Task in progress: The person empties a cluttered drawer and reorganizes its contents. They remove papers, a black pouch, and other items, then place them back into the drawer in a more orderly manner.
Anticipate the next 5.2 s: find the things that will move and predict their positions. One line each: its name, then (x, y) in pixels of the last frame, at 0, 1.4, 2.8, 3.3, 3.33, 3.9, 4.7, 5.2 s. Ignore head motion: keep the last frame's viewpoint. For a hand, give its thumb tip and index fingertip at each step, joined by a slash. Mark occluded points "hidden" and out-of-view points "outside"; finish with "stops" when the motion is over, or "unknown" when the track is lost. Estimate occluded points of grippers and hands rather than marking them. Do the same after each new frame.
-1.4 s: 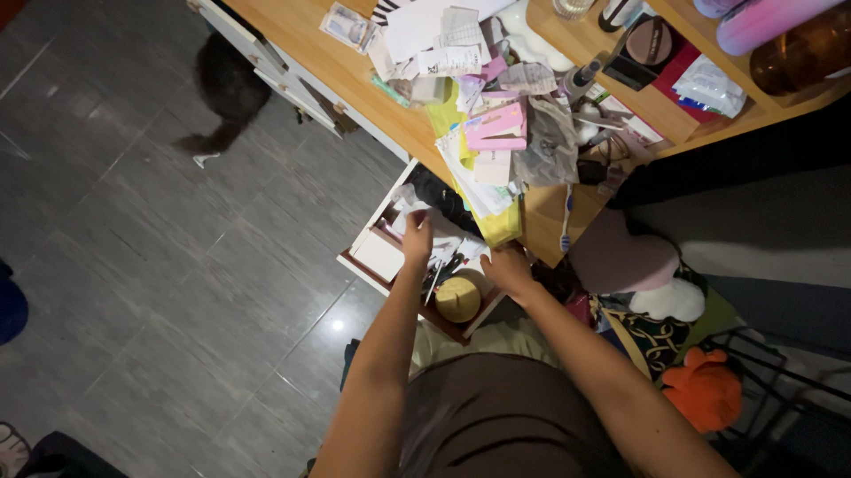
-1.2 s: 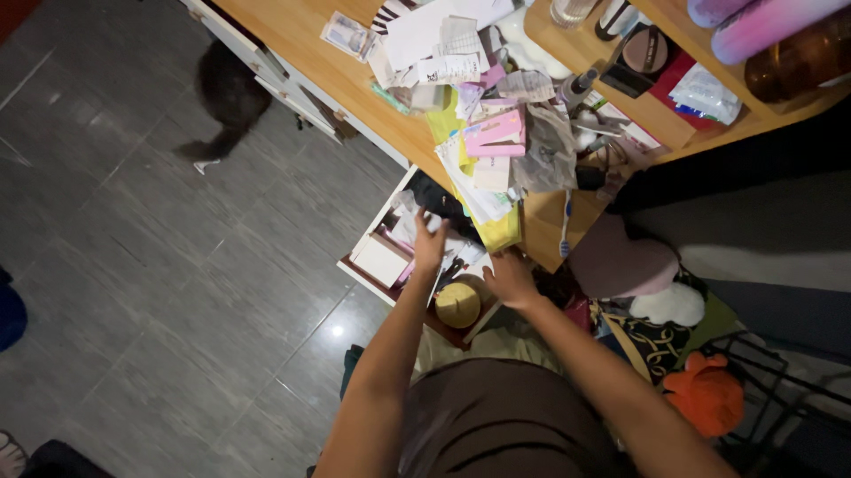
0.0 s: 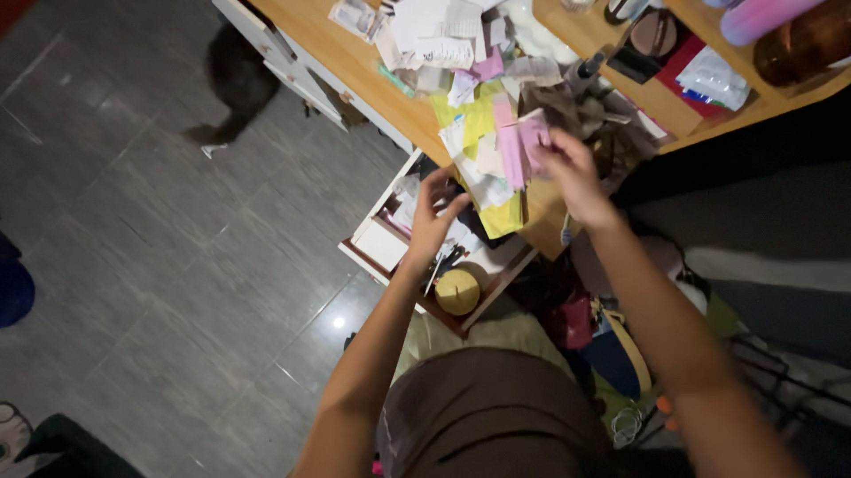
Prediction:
pink boxes: (521, 143) (469, 278) (510, 257) (519, 260) (521, 260) hidden hidden hidden
flat cream-white box: (489, 155) (489, 155) (489, 155) (489, 155) (489, 155) (489, 155) (502, 159) (492, 204)
left hand: (462, 200)/(444, 174) (460, 291)/(442, 281) (513, 287)/(505, 244) (514, 280)/(517, 244) (516, 280)/(517, 241) (531, 261)/(516, 234) (455, 216)/(459, 213) (469, 237)/(467, 221)
right hand: (535, 153)/(530, 140) (482, 292)/(486, 270) (519, 287)/(525, 262) (526, 285)/(522, 273) (526, 284)/(522, 273) (533, 260)/(532, 247) (495, 183)/(508, 159) (507, 274)/(513, 257)

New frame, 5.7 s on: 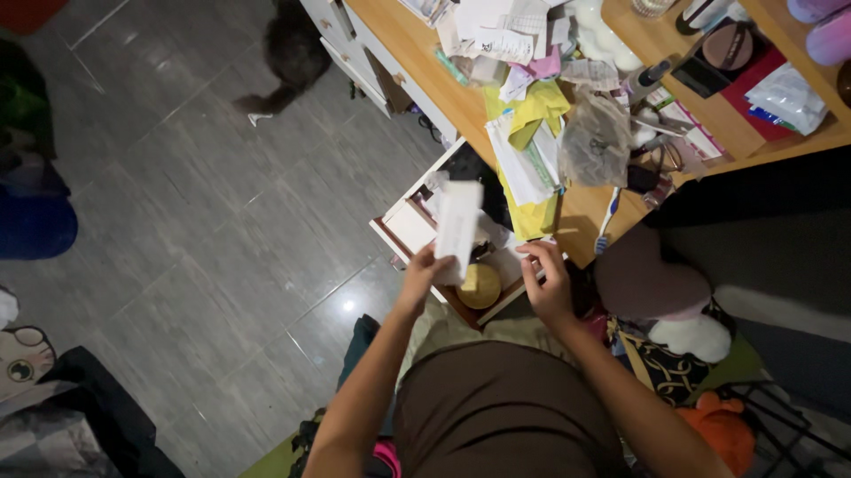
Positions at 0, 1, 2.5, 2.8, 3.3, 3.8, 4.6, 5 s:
flat cream-white box: (457, 231) (515, 252) (502, 260) (521, 249) stops
stack of white papers and packets: (524, 162) (524, 162) (524, 162) (524, 162) (524, 162) (524, 162) (532, 124) (516, 137)
left hand: (450, 258)/(448, 247) (491, 279)/(492, 255) (499, 284)/(496, 276) (483, 257)/(481, 237) (477, 187)/(477, 185) (492, 191)/(489, 186) (494, 178)/(488, 175) (501, 171)/(504, 175)
right hand: (527, 260)/(524, 251) (568, 264)/(565, 258) (524, 247)/(521, 241) (540, 195)/(540, 187) (509, 181)/(521, 143) (513, 178)/(542, 131) (509, 183)/(533, 147) (518, 187)/(521, 171)

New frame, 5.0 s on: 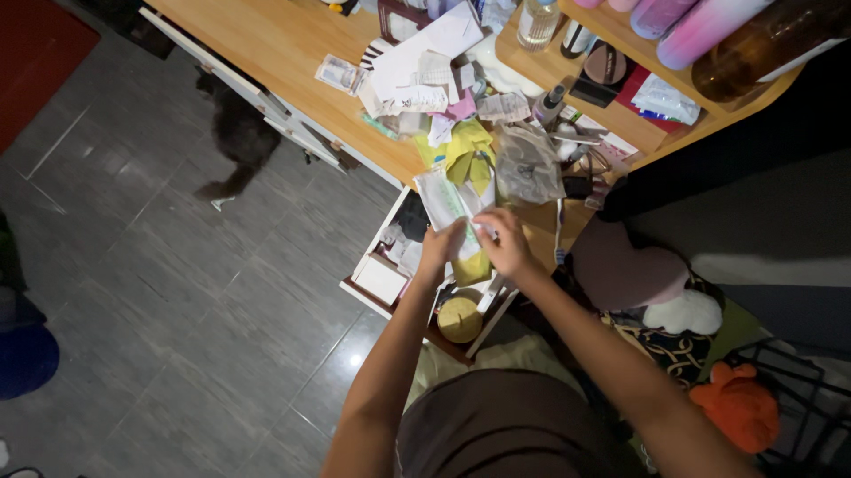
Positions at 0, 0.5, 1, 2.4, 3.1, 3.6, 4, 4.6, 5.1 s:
stack of white papers and packets: (451, 212) (466, 261) (463, 304) (419, 260) (403, 242) (407, 236) (388, 242) (372, 265) (389, 251)
blue mouth tape pouch: hidden (450, 204) hidden (496, 268) (480, 274) (468, 276) (448, 286) (430, 268) (429, 274)
left hand: (461, 221)/(465, 223) (467, 264)/(456, 241) (461, 305)/(462, 286) (426, 253)/(408, 244) (425, 245)/(390, 251) (393, 245)/(404, 249) (375, 260)/(368, 254) (406, 267)/(402, 259) (432, 278)/(392, 264)
right hand: (480, 233)/(479, 218) (486, 251)/(497, 226) (478, 313)/(476, 302) (527, 267)/(526, 257) (509, 270)/(509, 258) (494, 261)/(489, 245) (456, 270)/(454, 260) (445, 260)/(451, 250) (465, 269)/(471, 257)

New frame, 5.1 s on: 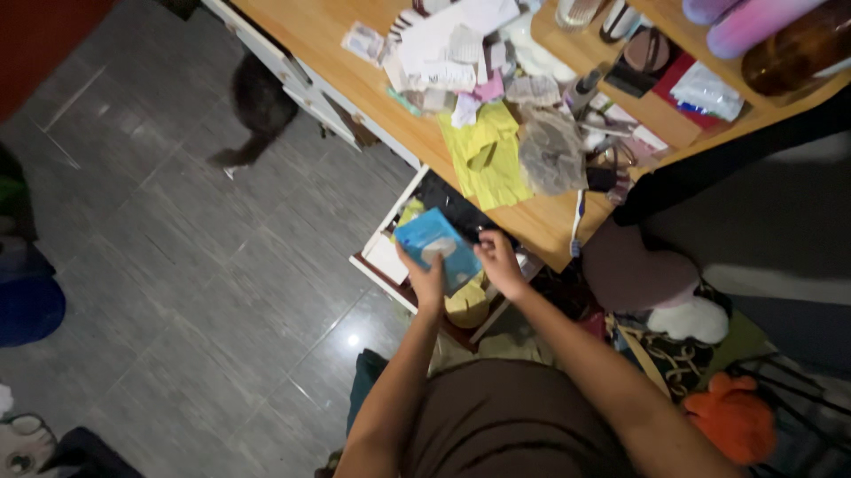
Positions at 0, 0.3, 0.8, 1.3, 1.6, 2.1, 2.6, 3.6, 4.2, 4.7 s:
stack of white papers and packets: (408, 215) (407, 218) (404, 223) (404, 223) (404, 223) (404, 223) (404, 223) (418, 238) (395, 231) (426, 232)
blue mouth tape pouch: (437, 250) (426, 232) (439, 234) (439, 236) (439, 233) (435, 231) (427, 225) (433, 213) (440, 232) (485, 225)
left hand: (441, 253)/(401, 238) (421, 238)/(385, 224) (434, 249)/(407, 230) (429, 248)/(429, 257) (443, 225)/(428, 240) (416, 235)/(430, 244) (439, 255)/(438, 259) (420, 253)/(416, 261) (433, 244)/(428, 236) (435, 248)/(419, 253)
right hand: (475, 246)/(481, 234) (471, 264)/(473, 258) (460, 280)/(456, 275) (457, 293)/(452, 288) (459, 281)/(462, 274) (455, 268)/(453, 247) (451, 266)/(441, 246) (469, 249)/(449, 219) (441, 284)/(435, 267) (497, 235)/(500, 227)

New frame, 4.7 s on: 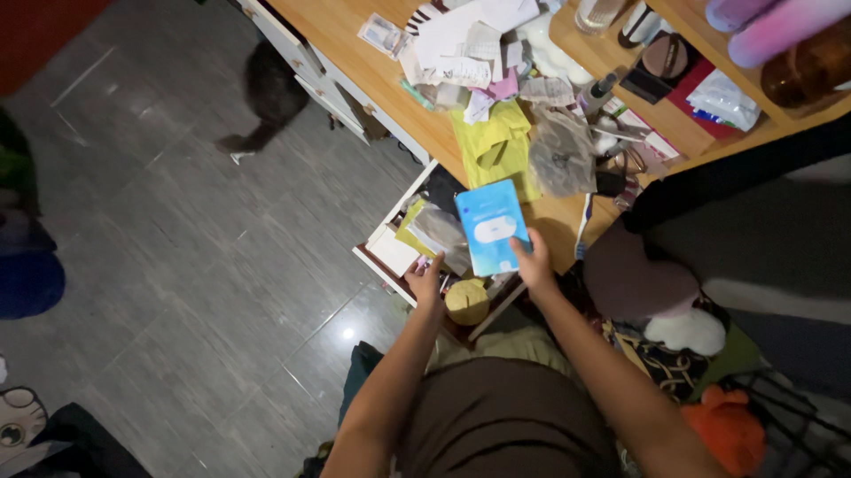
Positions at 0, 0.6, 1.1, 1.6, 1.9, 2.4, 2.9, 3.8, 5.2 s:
stack of white papers and packets: (433, 232) (434, 232) (421, 209) (424, 216) (422, 208) (424, 219) stops
blue mouth tape pouch: (493, 228) (494, 229) (465, 239) (487, 264) (491, 260) (464, 239) (558, 188) (534, 206) (527, 253)
yellow plastic bag: (496, 149) (496, 149) (496, 149) (496, 149) (496, 149) (496, 149) (496, 149) (493, 155) (489, 198)
left hand: (441, 249)/(425, 253) (425, 239)/(420, 235) (429, 216)/(427, 218) (437, 249)/(424, 224) (453, 252)/(451, 223) (444, 264)/(449, 258) (487, 200)/(469, 179) (467, 166)/(466, 157) (456, 223)/(460, 222)
right hand: (505, 239)/(508, 232) (513, 241)/(518, 232) (488, 250)/(486, 247) (514, 269)/(506, 267) (515, 270)/(506, 266) (488, 251)/(485, 247) (561, 219)/(572, 211) (542, 237)/(550, 208) (537, 206)/(523, 197)

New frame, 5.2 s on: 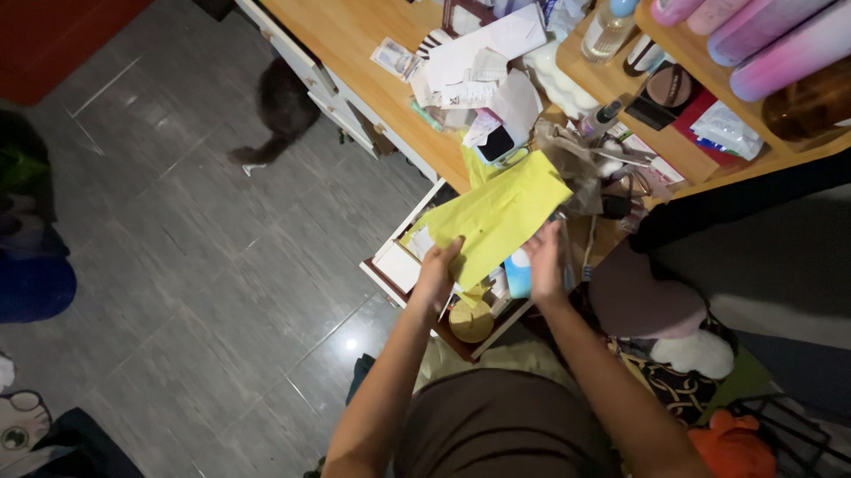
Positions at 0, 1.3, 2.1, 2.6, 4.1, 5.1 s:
yellow plastic bag: (495, 218) (509, 204) (453, 268) (456, 256) (444, 265) (456, 268)
left hand: (461, 241)/(465, 240) (417, 241)/(416, 227) (416, 246)/(440, 242) (425, 267)/(417, 258) (422, 226)/(419, 221) (395, 227)/(415, 220)
right hand: (541, 227)/(528, 217) (534, 203)/(532, 200) (456, 254)/(459, 246) (474, 242)/(480, 240) (473, 282)/(472, 281) (485, 293)/(484, 286)

